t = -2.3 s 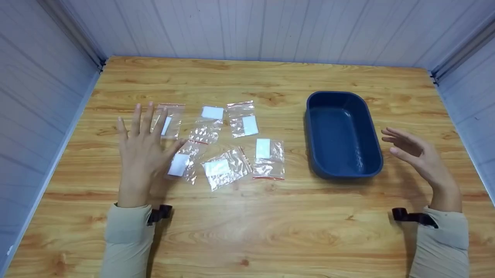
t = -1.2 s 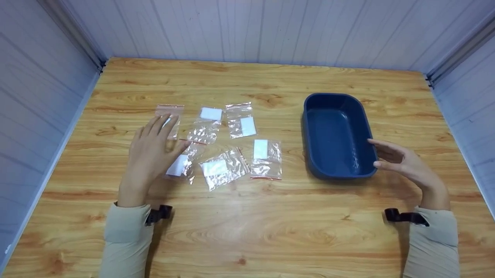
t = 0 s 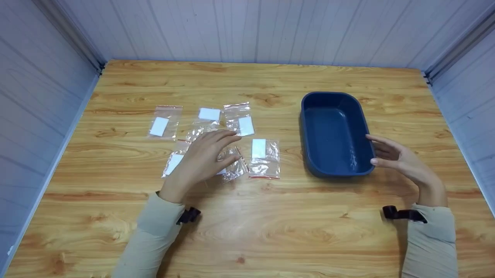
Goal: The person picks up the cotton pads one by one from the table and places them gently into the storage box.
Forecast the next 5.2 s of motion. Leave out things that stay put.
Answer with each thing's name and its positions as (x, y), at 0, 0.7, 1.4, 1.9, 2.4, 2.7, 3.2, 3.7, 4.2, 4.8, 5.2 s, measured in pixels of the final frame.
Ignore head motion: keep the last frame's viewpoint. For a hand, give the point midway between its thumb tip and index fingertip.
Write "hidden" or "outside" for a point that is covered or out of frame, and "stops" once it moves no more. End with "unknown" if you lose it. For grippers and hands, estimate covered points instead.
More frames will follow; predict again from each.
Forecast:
cotton pad in clear zip bag: (265, 158) (265, 158) (265, 158) (268, 160) (269, 157) (269, 156) (269, 153) (270, 154) (274, 144) (283, 135) (297, 130)
left hand: (238, 145) (264, 157) (270, 164) (269, 167) (269, 166) (269, 163) (269, 160) (269, 152) (269, 143) (275, 129) (286, 125)

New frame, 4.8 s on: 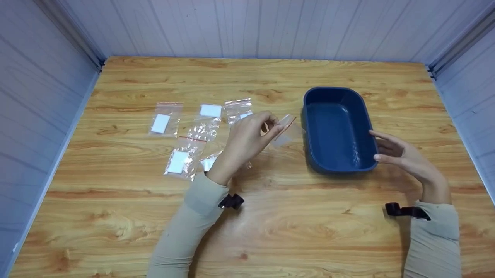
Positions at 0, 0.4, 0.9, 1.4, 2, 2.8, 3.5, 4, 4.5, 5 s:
cotton pad in clear zip bag: (285, 131) (299, 126) (319, 124) (340, 131) (343, 141) (338, 148) (325, 141) stops
left hand: (278, 125) (288, 121) (307, 121) (329, 127) (336, 136) (334, 141) (319, 137) (295, 139) (274, 149) (254, 156)

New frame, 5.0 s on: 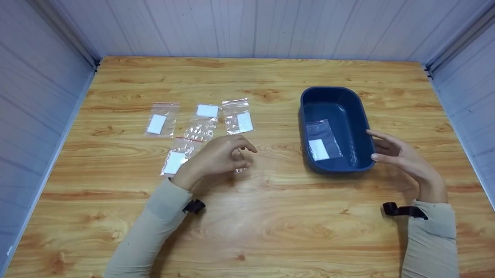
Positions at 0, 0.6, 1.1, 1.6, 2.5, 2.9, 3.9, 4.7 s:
cotton pad in clear zip bag: (236, 168) (236, 168) (227, 165) (226, 168) (225, 171) (225, 171) (241, 172) (266, 159)
left hand: (251, 157) (238, 165) (237, 165) (238, 165) (239, 165) (240, 165) (251, 158) (268, 148)

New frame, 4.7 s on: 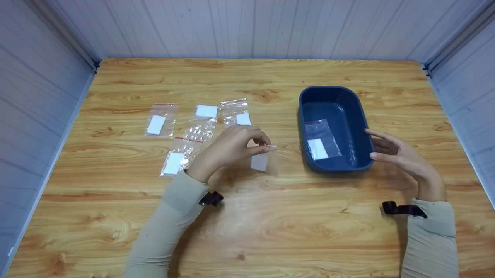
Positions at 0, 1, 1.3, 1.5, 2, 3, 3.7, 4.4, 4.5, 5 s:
cotton pad in clear zip bag: (264, 158) (294, 138) (306, 133) (314, 131) (333, 128) (342, 142) (329, 147) stops
left hand: (267, 147) (289, 125) (297, 119) (304, 117) (320, 118) (334, 130) (335, 135) (333, 129) (330, 128) (309, 125)

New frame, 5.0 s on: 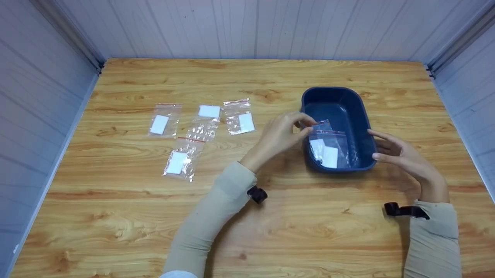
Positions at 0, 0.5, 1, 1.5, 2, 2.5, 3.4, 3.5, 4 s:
left hand: (311, 125) (293, 125) (275, 123) (258, 124) (244, 125) (238, 124) (234, 120) stops

